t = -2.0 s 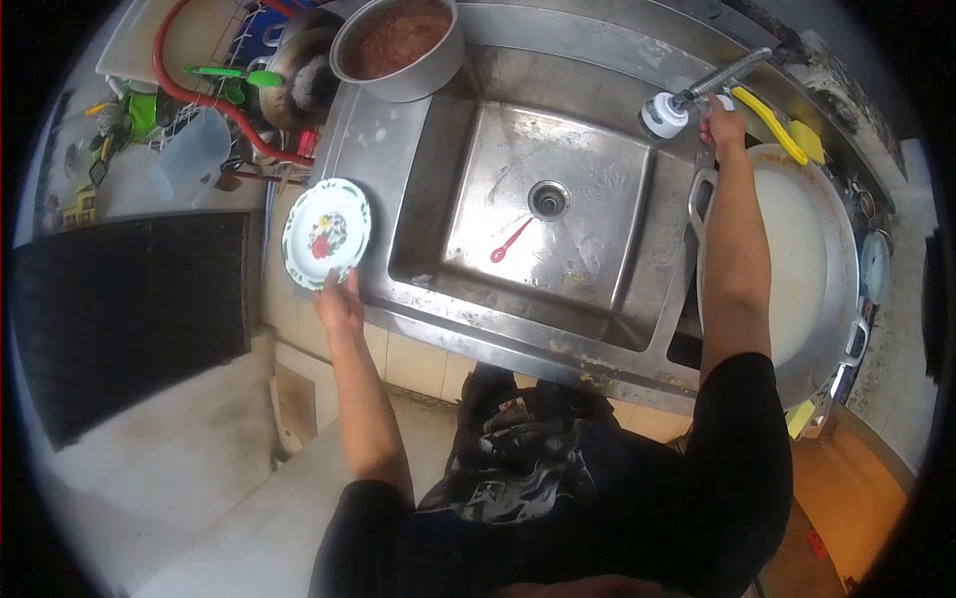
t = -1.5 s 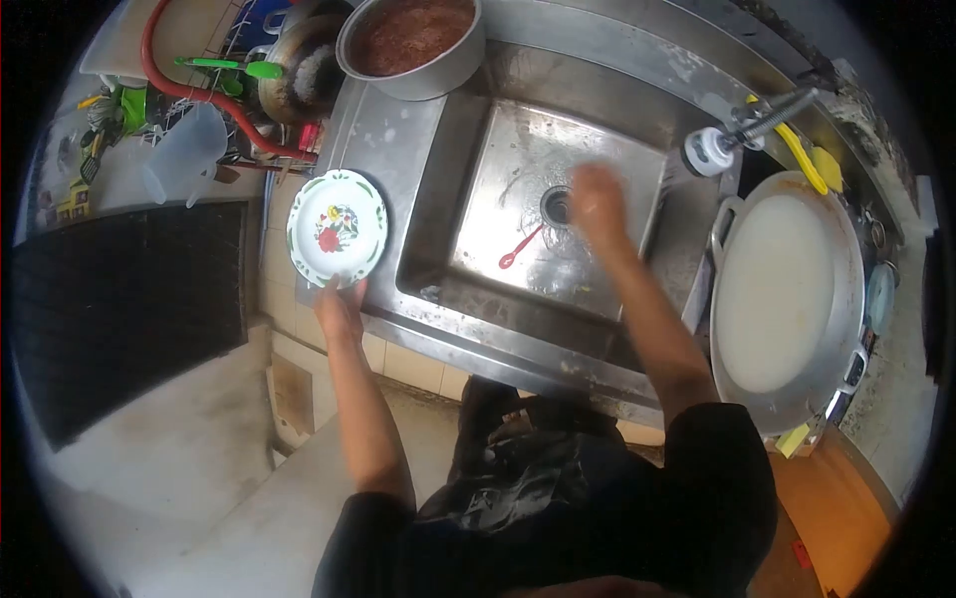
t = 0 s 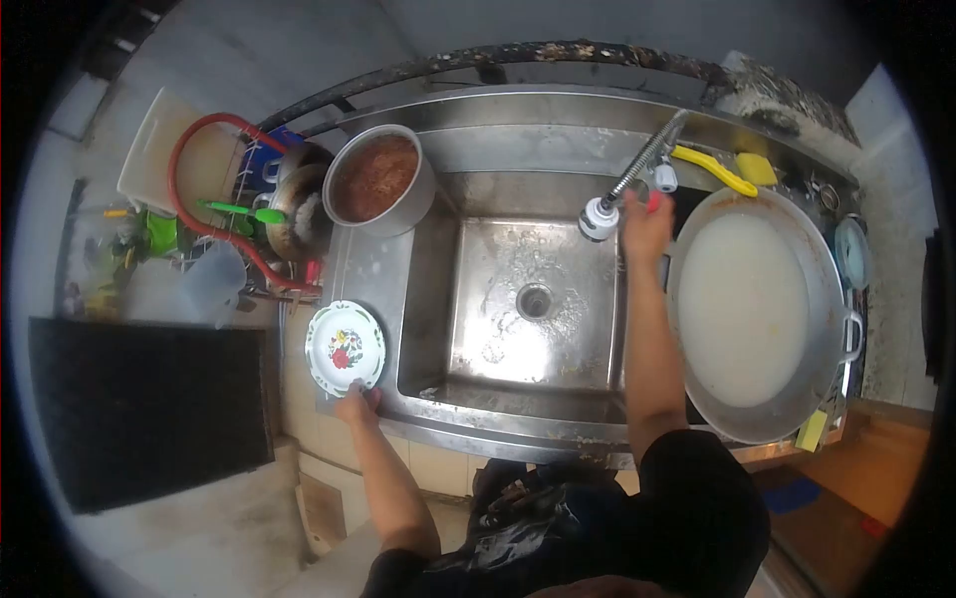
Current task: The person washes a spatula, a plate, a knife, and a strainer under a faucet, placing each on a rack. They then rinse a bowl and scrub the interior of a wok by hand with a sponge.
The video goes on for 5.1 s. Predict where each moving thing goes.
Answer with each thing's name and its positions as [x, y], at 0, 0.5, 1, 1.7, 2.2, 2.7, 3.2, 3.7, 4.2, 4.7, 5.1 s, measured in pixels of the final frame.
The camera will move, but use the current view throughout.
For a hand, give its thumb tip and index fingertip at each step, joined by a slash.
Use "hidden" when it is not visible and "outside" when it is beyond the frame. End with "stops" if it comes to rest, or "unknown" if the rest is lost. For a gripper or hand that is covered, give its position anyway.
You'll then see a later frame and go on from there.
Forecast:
white floral plate: [345, 348] [348, 370] [254, 422] [243, 460] [213, 415] [219, 361] [210, 344] [202, 342] [214, 340] [202, 298] [215, 252]
small red plastic spoon: [653, 200] [628, 230] [597, 264] [111, 298] [109, 214] [114, 205] hidden hidden hidden hidden hidden
left hand: [354, 378]/[356, 381] [356, 405]/[340, 402] [274, 462]/[262, 455] [250, 466]/[249, 466] [216, 420]/[217, 420] [219, 369]/[220, 365] [206, 352]/[210, 351] [198, 357]/[202, 352] [209, 358]/[207, 354] [209, 304]/[207, 293] [229, 228]/[232, 222]
right hand: [627, 197]/[645, 200] [666, 162]/[663, 158] [586, 234]/[572, 232] [105, 294]/[101, 280] [106, 202]/[107, 199] [104, 193]/[106, 188] [130, 201]/[136, 194] [90, 261]/[95, 251] [188, 353]/[200, 342] [204, 318]/[208, 310] [213, 263]/[219, 255]

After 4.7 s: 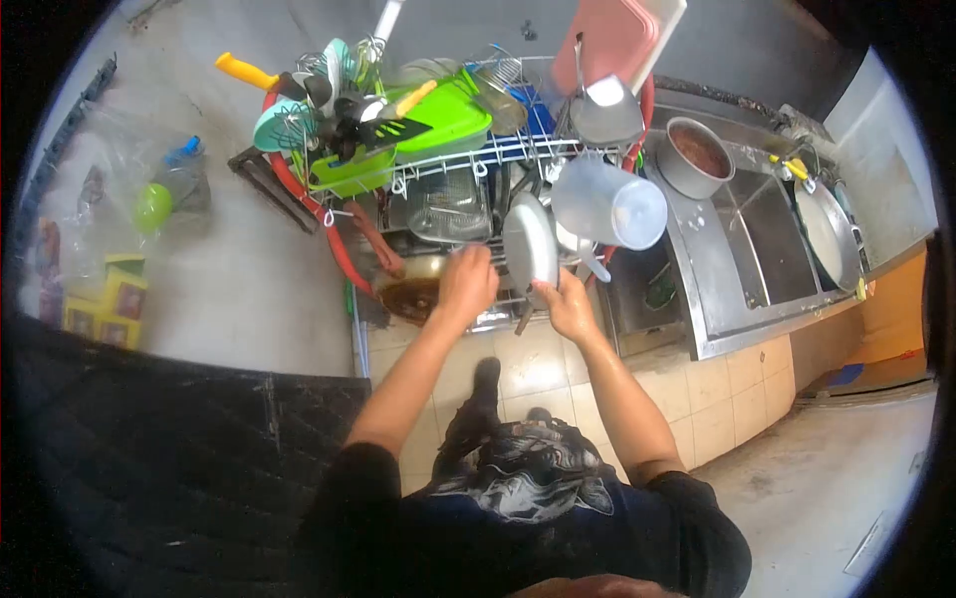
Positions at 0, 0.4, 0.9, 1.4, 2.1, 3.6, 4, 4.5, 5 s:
white floral plate: [530, 247] [501, 193] [494, 202] [496, 201] [500, 195] hidden hidden hidden hidden
left hand: [493, 274]/[485, 256] [435, 189]/[421, 187] [427, 191]/[409, 187] [439, 197]/[423, 189] [444, 186]/[429, 188] [750, 391]/[751, 387] [793, 324]/[795, 317] [817, 289]/[814, 280] [820, 300]/[815, 290]
right hand: [538, 281]/[537, 269] [504, 207]/[509, 198] [505, 190]/[508, 191] [508, 194]/[512, 191] [517, 199]/[525, 202] [705, 459]/[700, 462] [815, 362]/[811, 361] [847, 268]/[847, 264] [820, 227]/[825, 220]

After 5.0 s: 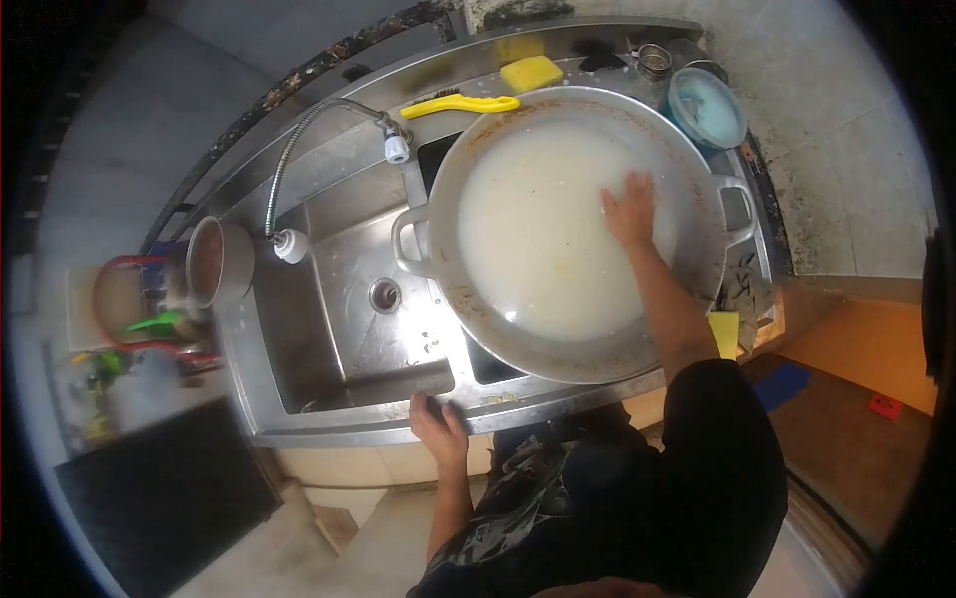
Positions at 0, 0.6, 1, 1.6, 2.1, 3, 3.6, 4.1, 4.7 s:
left hand: [446, 408]/[423, 394] [447, 405]/[426, 394] [446, 408]/[426, 394] [447, 408]/[428, 394] [446, 409]/[428, 395] [448, 410]/[430, 394] [402, 345]/[400, 337] [388, 232]/[401, 236] [373, 249]/[389, 256]
right hand: [603, 193]/[632, 171] [533, 242]/[535, 208] [622, 220]/[626, 199] [566, 216]/[574, 196] [448, 281]/[464, 254] [685, 273]/[683, 243] [745, 188]/[752, 181] [752, 188]/[737, 197] [728, 180]/[721, 190]

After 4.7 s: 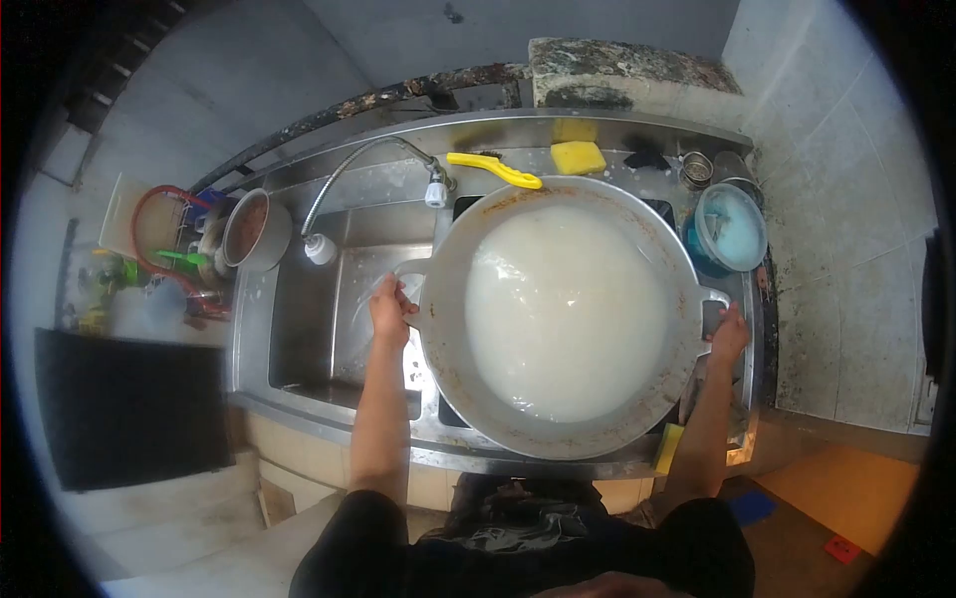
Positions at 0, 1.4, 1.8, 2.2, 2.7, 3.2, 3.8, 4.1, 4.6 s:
large two-handled metal wok: [559, 315] [563, 315] [563, 315] [563, 315] [563, 316] [561, 322] [552, 382] [545, 398] [505, 390]
yellow scrub brush: [494, 166] hidden [701, 72] [711, 92] stops

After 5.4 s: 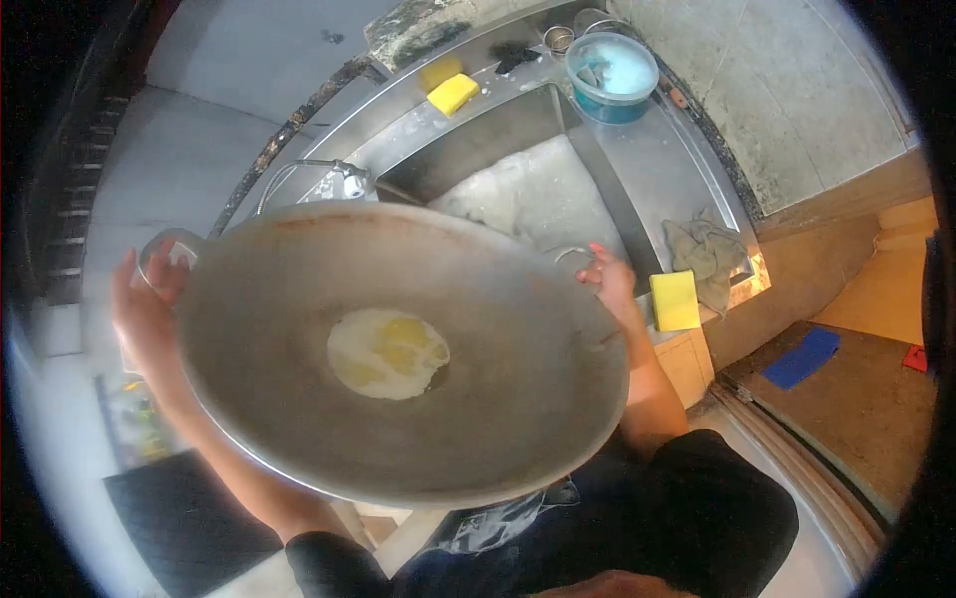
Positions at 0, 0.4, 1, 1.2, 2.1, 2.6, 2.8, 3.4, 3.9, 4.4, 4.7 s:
large two-handled metal wok: [399, 353] [476, 282] [506, 235] stops
left hand: [128, 258]/[152, 246] [259, 315]/[266, 307] [334, 299]/[352, 300] [343, 298]/[359, 299] [404, 328]/[379, 325] [451, 351]/[418, 330] [443, 340]/[418, 328] [447, 343]/[419, 328] [438, 337]/[416, 327] [440, 339]/[417, 327] [447, 333]/[423, 323]
right hand: [602, 260]/[589, 245] [661, 157]/[648, 155] [657, 117]/[640, 119] [655, 118]/[637, 121] [528, 199]/[538, 168] [515, 223]/[522, 189] [512, 225]/[518, 192] [496, 237]/[498, 203] [479, 246]/[482, 218] [453, 273]/[450, 243] [471, 250]/[466, 226]

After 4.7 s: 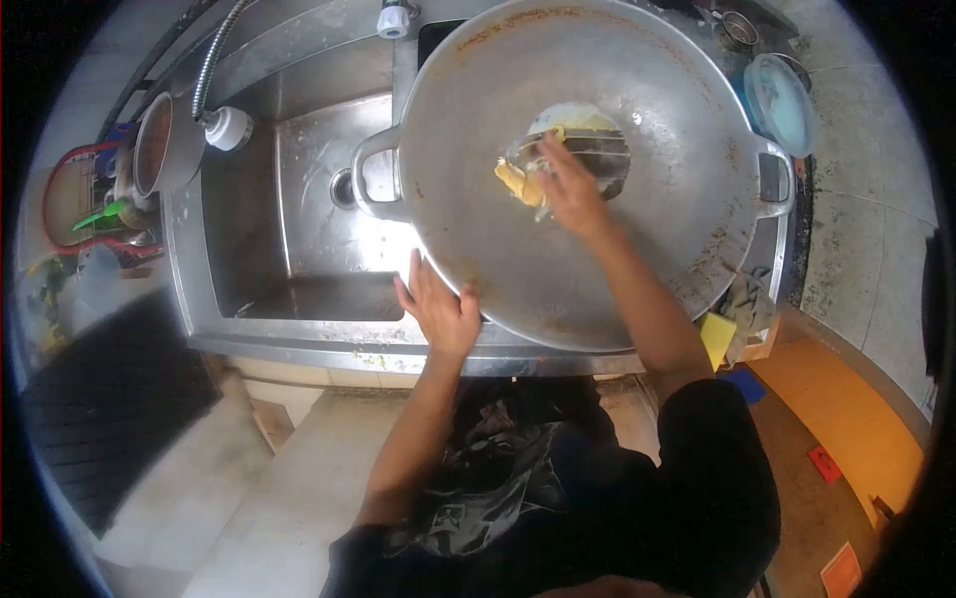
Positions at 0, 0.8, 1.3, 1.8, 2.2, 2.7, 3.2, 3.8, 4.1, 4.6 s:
right hand: [536, 180]/[541, 145] [562, 150]/[585, 114] [529, 171]/[552, 129] [521, 179]/[531, 141] [542, 130]/[558, 96] [506, 181]/[515, 142] [591, 164]/[616, 128] [550, 194]/[573, 161] [512, 188]/[530, 159] [460, 191]/[470, 157]

